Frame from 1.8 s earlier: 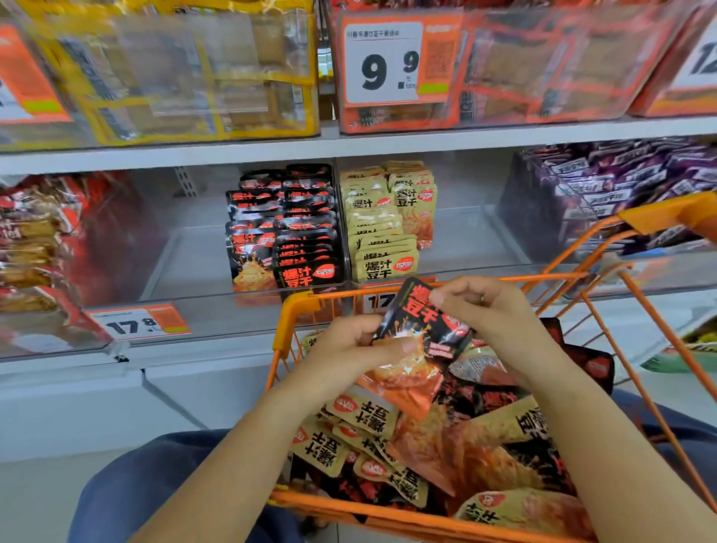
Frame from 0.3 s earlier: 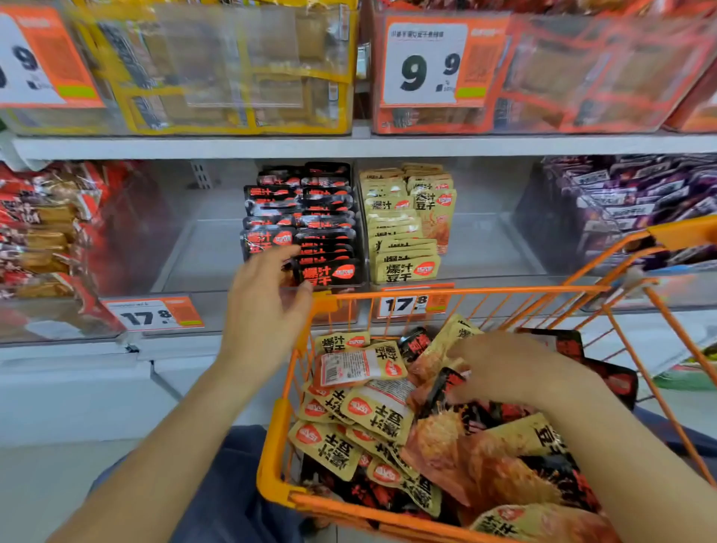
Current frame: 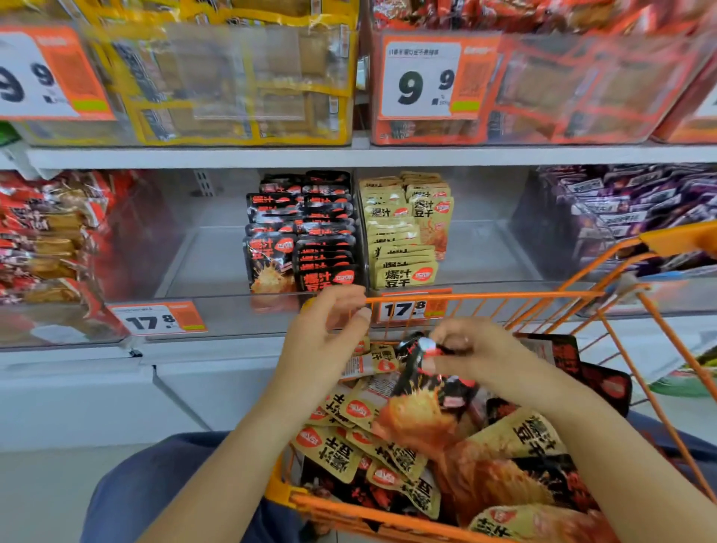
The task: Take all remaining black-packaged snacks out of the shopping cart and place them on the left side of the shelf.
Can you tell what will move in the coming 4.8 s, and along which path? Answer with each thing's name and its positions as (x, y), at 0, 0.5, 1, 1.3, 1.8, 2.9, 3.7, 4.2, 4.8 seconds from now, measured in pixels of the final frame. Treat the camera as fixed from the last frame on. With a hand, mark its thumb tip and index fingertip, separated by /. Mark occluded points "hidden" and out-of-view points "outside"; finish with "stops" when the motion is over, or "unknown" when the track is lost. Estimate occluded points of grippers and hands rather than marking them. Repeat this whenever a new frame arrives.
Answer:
black snack packet: (426, 397) (271, 269) (272, 274) (273, 278) (272, 272) stops
yellow snack packet: (372, 363) (372, 363) (372, 363) (372, 363) (357, 346) (439, 227) stops
yellow snack packet: (504, 446) (504, 446) (504, 446) (504, 446) (504, 446) (504, 446) (504, 446) (447, 352) (446, 261)
left hand: (372, 308)/(373, 289) (271, 285)/(271, 272) (270, 278)/(243, 285) (272, 280)/(238, 288) (322, 278)/(328, 254) (384, 279)/(385, 255) (382, 273)/(385, 246) (439, 307)/(437, 300) (397, 259)/(404, 272)
right hand: (417, 368)/(433, 362) (381, 292)/(382, 272) (380, 309)/(381, 292) (383, 313)/(379, 295) (378, 343)/(381, 346) (442, 236)/(440, 237) (481, 372)/(519, 375) (456, 311)/(484, 327) (467, 262)/(464, 260)

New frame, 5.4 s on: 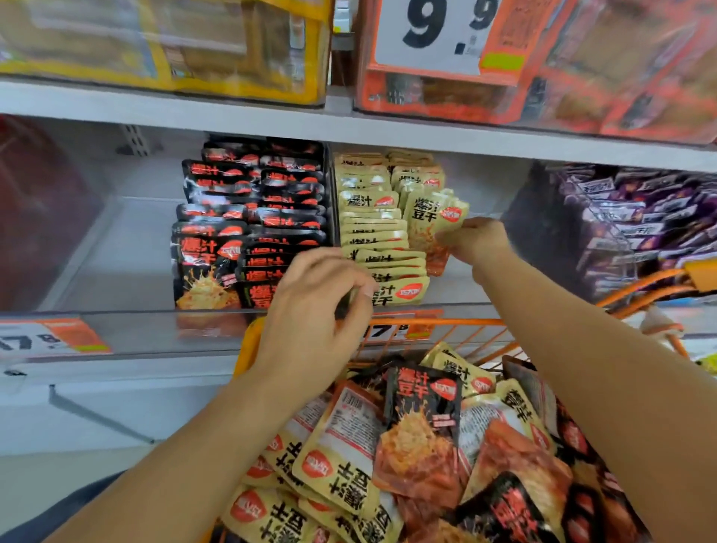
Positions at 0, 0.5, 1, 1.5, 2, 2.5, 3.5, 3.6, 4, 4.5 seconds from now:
yellow snack packet: outside outside outside outside outside (433, 337) (431, 225) stops
black snack packet: (493, 517) (493, 517) (493, 517) (493, 517) (493, 517) (493, 517) (493, 517) (493, 517) (493, 517) (435, 431)
left hand: (365, 287)/(374, 290) (372, 290)/(379, 298) (383, 310)/(385, 309) (387, 323)/(392, 322) (418, 353)/(421, 352) (409, 334)/(412, 346) (374, 317)/(379, 317) (373, 317)/(380, 317) (373, 321)/(380, 319) (402, 311)/(406, 311)
right hand: (433, 237)/(441, 231) (425, 230)/(441, 213) (467, 470)/(484, 454) outside (431, 503)/(440, 488) (449, 324)/(438, 303) (446, 235)/(455, 245) (444, 229)/(458, 245) (460, 417)/(473, 401) (448, 377)/(460, 392)

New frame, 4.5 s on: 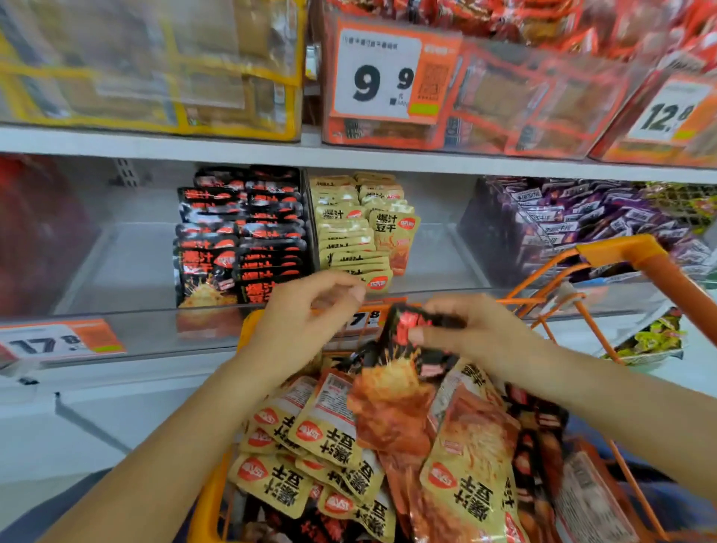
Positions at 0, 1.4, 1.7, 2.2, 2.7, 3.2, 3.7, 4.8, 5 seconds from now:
black snack packet: (398, 375) (212, 281) (211, 282) (209, 287) (209, 287) (209, 287) (209, 287) hidden hidden
black snack packet: (392, 400) (392, 400) (392, 400) (392, 400) (392, 400) (392, 400) (392, 416) (211, 293) (209, 292)
left hand: (368, 288)/(372, 291) (195, 301)/(177, 294) (186, 311)/(182, 312) (168, 190)/(214, 216) (124, 178)/(149, 192) (343, 371)/(346, 366) (332, 370)/(336, 362) (204, 290)/(170, 297) (206, 282)/(160, 268)
right hand: (406, 336)/(414, 345) (373, 236)/(384, 233) (373, 240)/(382, 238) (377, 240)/(380, 238) (372, 240)/(375, 238) (374, 349)/(379, 333) (388, 393)/(404, 354) (342, 283)/(367, 250) (357, 272)/(383, 236)

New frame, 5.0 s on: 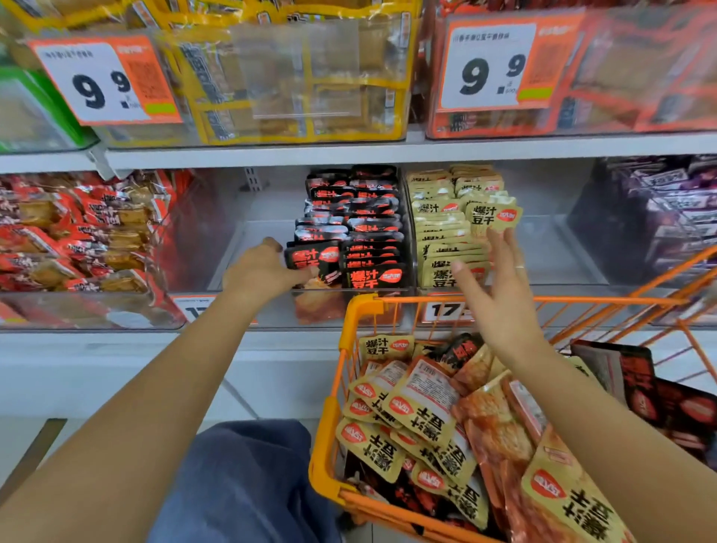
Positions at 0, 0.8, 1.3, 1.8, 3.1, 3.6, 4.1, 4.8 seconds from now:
yellow snack packet: hidden (438, 343) (564, 233) (500, 238) (491, 229) (491, 229) (491, 229) hidden
yellow snack packet: (568, 487) (568, 487) (568, 487) (568, 487) (546, 421) (480, 306) (493, 283) (500, 241)
left hand: (316, 269)/(280, 257) (443, 349)/(442, 332) (447, 270)/(444, 259) (436, 274)/(440, 264) (486, 308)/(493, 287) (451, 298)/(456, 291) (441, 255)/(442, 253) (429, 285)/(434, 290)
right hand: (453, 261)/(480, 227) (449, 312)/(448, 319) (573, 240)/(572, 235) (501, 248)/(507, 249) (552, 410)/(570, 393) (496, 311)/(501, 295) (491, 291)/(484, 275) (501, 246)/(518, 256)

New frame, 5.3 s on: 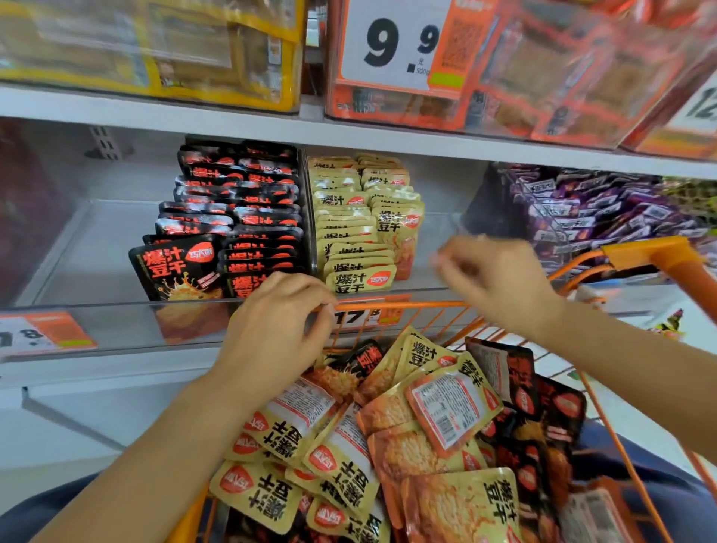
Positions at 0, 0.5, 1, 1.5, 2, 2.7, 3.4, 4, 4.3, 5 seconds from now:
yellow snack packet: (451, 403) (414, 365) (367, 319) (459, 229) (401, 240) (412, 298) (412, 298) (412, 298) (416, 290) (395, 249)
yellow snack packet: (389, 410) (389, 410) (389, 410) (389, 410) (389, 410) (389, 410) (402, 401) (577, 231) (553, 245) (546, 248)
left hand: (328, 307)/(333, 312) (328, 301)/(336, 300) (328, 285)/(309, 238) (331, 319)/(332, 292) (336, 322)/(337, 263) (335, 321)/(338, 262) (334, 321)/(339, 274) (431, 246)/(443, 245) (429, 277)/(436, 265) (410, 212)/(405, 209)
right hand: (433, 253)/(436, 263) (451, 394)/(423, 368) (389, 291)/(369, 300) (486, 229)/(482, 228) (407, 237)/(416, 245) (422, 365)/(444, 379) (410, 399)/(439, 389) (535, 213)/(550, 221) (510, 245)/(514, 232) (510, 228)/(500, 216)

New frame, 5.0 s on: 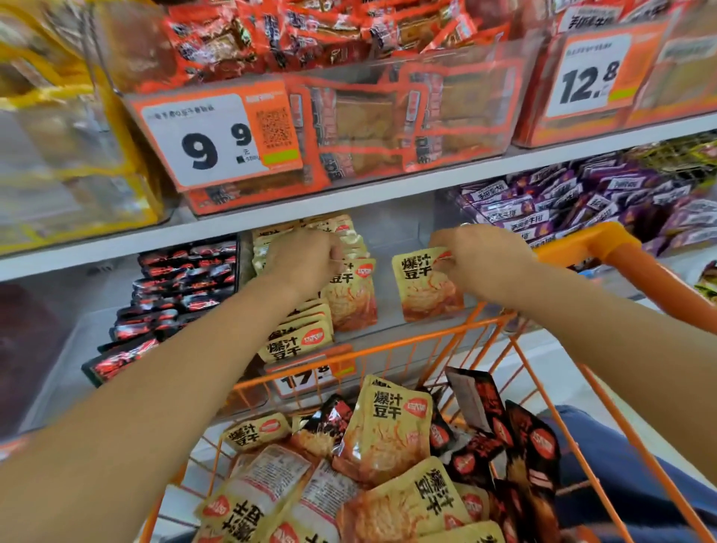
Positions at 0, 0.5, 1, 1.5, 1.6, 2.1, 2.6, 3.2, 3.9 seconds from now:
yellow snack packet: (350, 293) (330, 285) hidden hidden hidden hidden hidden hidden hidden
yellow snack packet: (426, 282) (345, 302) (306, 323) (306, 323) (306, 323) (306, 323) hidden hidden hidden
yellow snack packet: (393, 428) (393, 428) (393, 428) (386, 427) (388, 420) (344, 362) (359, 281) (369, 307) (359, 295)
left hand: (344, 258)/(339, 257) (324, 254)/(324, 254) (302, 302)/(314, 298) (309, 419)/(319, 411) (309, 420)/(319, 411) (292, 397)/(300, 376) (279, 395)/(277, 363) stops
right hand: (435, 252)/(428, 241) (368, 276)/(373, 282) (357, 264)/(375, 246) (401, 421)/(409, 378) (393, 410)/(411, 392) (357, 346)/(351, 333) (358, 263)/(363, 257) (361, 329)/(391, 328) (355, 320)/(364, 314)

